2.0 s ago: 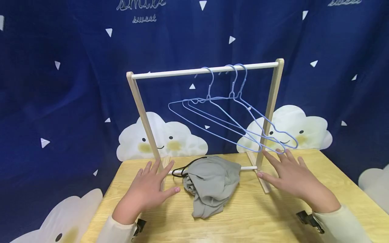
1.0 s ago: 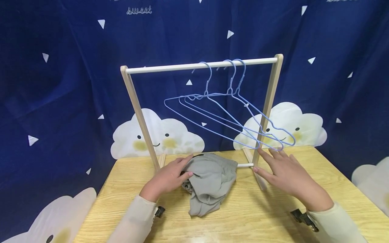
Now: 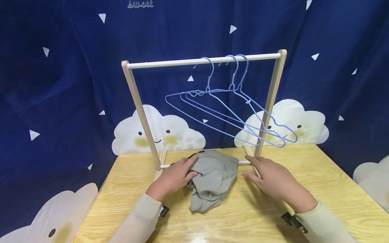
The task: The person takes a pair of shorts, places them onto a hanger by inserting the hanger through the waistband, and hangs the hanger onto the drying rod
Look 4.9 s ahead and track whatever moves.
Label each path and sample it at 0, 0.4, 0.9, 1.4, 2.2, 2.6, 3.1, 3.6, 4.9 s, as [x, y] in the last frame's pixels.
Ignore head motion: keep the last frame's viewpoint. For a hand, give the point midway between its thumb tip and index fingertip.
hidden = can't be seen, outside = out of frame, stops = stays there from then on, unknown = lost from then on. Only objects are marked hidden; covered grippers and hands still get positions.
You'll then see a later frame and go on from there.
left hand: [199, 163] [200, 164] [200, 166] [200, 169] [199, 169] [199, 168] [198, 167] [198, 166] [200, 173]
right hand: [245, 164] [233, 170] [228, 175] [227, 180] [227, 182] [226, 181] [227, 180] [228, 178] [232, 171]

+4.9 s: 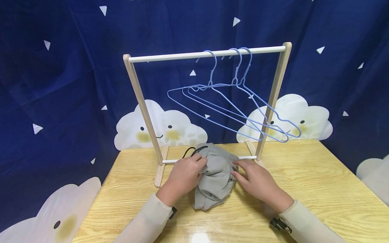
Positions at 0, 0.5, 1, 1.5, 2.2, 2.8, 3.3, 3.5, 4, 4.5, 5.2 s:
gray drawstring shorts: [215, 175] [216, 175] [217, 175] [218, 175] [218, 175] [219, 176] [220, 179] [220, 180] [223, 183] [225, 184] [227, 185]
left hand: [202, 168] [205, 168] [207, 169] [209, 168] [210, 168] [210, 170] [210, 173] [210, 176] [213, 180] [215, 187] [222, 190]
right hand: [234, 167] [236, 161] [239, 157] [237, 153] [223, 146] [224, 148] stops

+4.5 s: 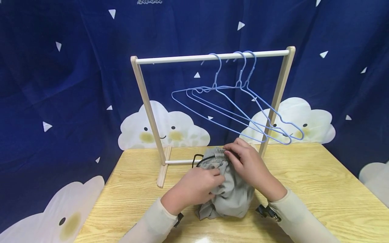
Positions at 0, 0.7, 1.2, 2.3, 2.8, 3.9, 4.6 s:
gray drawstring shorts: [228, 185] [230, 186] [222, 186] [222, 187] [222, 186] [222, 184] [219, 183]
left hand: [218, 188] [225, 190] [203, 152] [207, 157] [206, 158] [200, 159] [191, 171]
right hand: [226, 150] [225, 151] [224, 153] [223, 154] [227, 150] [236, 146] [236, 148]

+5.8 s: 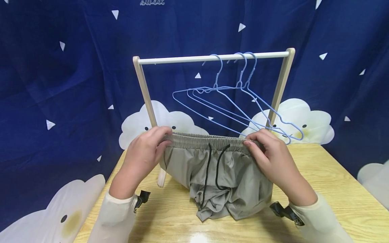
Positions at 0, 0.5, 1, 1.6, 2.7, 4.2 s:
gray drawstring shorts: [218, 175] [218, 175] [217, 176] [212, 182] [209, 189] [208, 189]
left hand: [172, 139] [169, 140] [169, 140] [171, 145] [180, 154] [182, 154]
right hand: [248, 142] [249, 142] [247, 145] [238, 165] [231, 185] [243, 124]

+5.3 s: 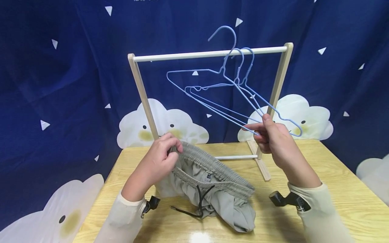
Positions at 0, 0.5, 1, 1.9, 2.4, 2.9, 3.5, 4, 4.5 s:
gray drawstring shorts: [206, 187] [205, 186] [200, 184] [199, 185] [203, 186] [202, 184] [199, 186] [194, 187] [191, 188]
blue wire hanger: [221, 91] [231, 102] [238, 118] [228, 132] [215, 138] [210, 138] [200, 145] [190, 151] [188, 152]
left hand: [178, 152] [175, 151] [169, 147] [167, 144] [177, 146] [179, 137] [182, 141] stops
right hand: [254, 122] [270, 129] [279, 134] [273, 142] [263, 144] [258, 146] [250, 152] [240, 158] [234, 160]

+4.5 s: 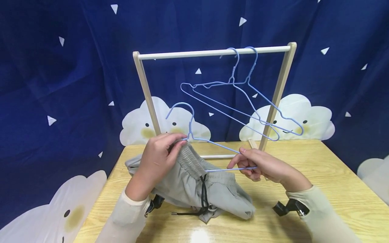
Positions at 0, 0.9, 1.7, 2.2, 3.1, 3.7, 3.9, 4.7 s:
blue wire hanger: [191, 150] [188, 151] [188, 153] [183, 149] [179, 150] [181, 149] [182, 150] [194, 156]
left hand: [188, 140] [188, 142] [188, 144] [184, 140] [178, 140] [179, 142] [181, 144] [195, 147]
right hand: [236, 158] [244, 145] [214, 172] [224, 185] [254, 167] [253, 153] [250, 150] [236, 144]

